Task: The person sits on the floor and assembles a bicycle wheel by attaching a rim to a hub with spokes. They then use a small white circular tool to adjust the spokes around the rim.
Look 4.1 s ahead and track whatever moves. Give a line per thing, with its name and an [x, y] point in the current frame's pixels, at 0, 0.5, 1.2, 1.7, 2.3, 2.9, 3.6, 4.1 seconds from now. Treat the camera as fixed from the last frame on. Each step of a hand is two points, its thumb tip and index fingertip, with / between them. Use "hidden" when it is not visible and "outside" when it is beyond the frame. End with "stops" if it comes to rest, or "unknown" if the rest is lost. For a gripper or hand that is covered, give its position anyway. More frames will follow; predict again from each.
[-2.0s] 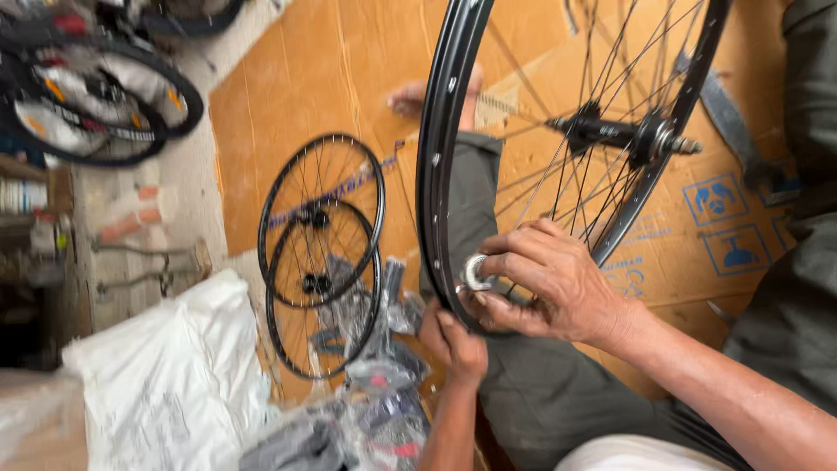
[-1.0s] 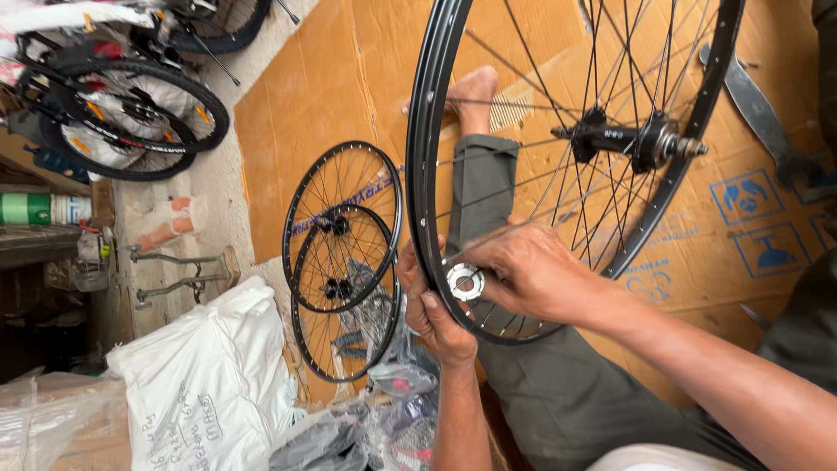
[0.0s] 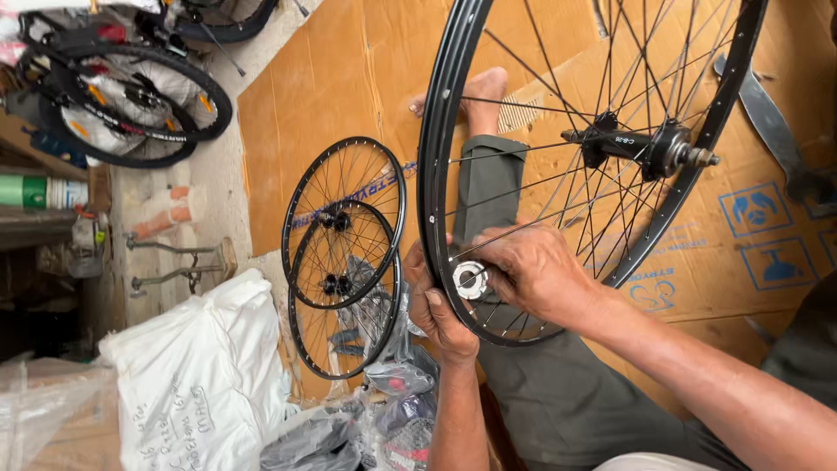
small round silver-white spoke wrench: [469, 280] [468, 281] [465, 281] [476, 270] [486, 279] [480, 282] stops
left hand: [435, 289]/[452, 248] [429, 290]/[443, 246] [427, 295]/[438, 248] [441, 297]/[464, 274] [447, 292]/[469, 252] [439, 286]/[461, 249] [443, 293]/[464, 258] [446, 294]/[466, 250]
right hand: [482, 278]/[464, 253] [485, 301]/[466, 260] [483, 308]/[466, 271] [486, 297]/[486, 273] [499, 304]/[486, 259] [500, 310]/[501, 283] [506, 328]/[504, 292] [495, 293]/[491, 267]

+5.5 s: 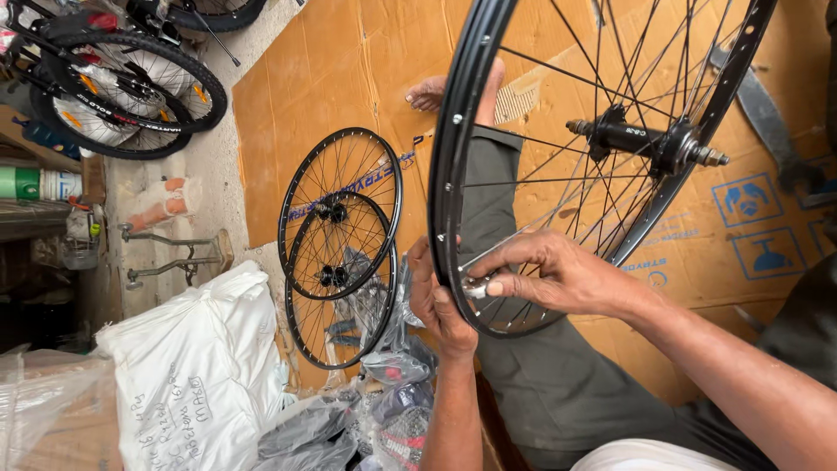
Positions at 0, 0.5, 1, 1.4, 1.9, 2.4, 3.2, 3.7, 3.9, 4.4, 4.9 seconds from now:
black spoked bicycle wheel: [604, 133] [597, 137] [576, 152] [572, 158] [597, 130] [597, 136] [595, 139] [600, 135] [600, 131] [595, 132] [595, 137]
small round silver-white spoke wrench: [479, 289] [468, 285] [463, 292] [464, 294] [464, 276] [462, 285] [483, 243] [484, 285] [489, 284] [485, 286] [486, 290]
left hand: [443, 292]/[451, 241] [427, 297]/[419, 243] [427, 303]/[424, 242] [426, 307]/[421, 247] [427, 285]/[445, 244] [427, 292]/[430, 237] [444, 302]/[467, 285] [451, 297]/[469, 266] [451, 297]/[468, 266] [446, 295]/[460, 256] [443, 295]/[461, 256]
right hand: [489, 294]/[472, 275] [483, 311]/[478, 270] [479, 308]/[460, 272] [484, 325]/[473, 288] [474, 295]/[468, 263] [474, 306]/[463, 267] [487, 266]/[491, 239] [496, 298]/[484, 276] [496, 303]/[485, 263] [494, 290]/[489, 262] [508, 319]/[508, 287]

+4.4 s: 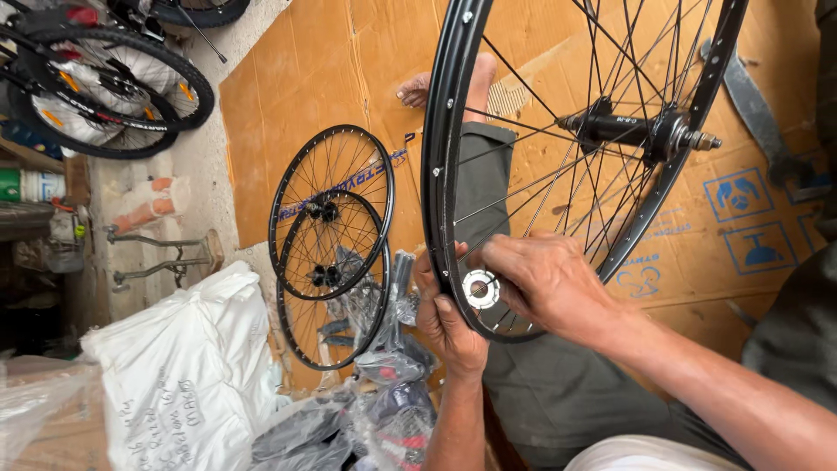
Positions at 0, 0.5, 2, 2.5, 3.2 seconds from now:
black spoked bicycle wheel: [591, 131] [591, 136] [587, 132] [596, 132] [608, 146]
right hand: [489, 291]/[484, 263] [504, 322]/[503, 289] [489, 298]/[484, 273] [502, 325]/[491, 287] [500, 293]/[486, 270]

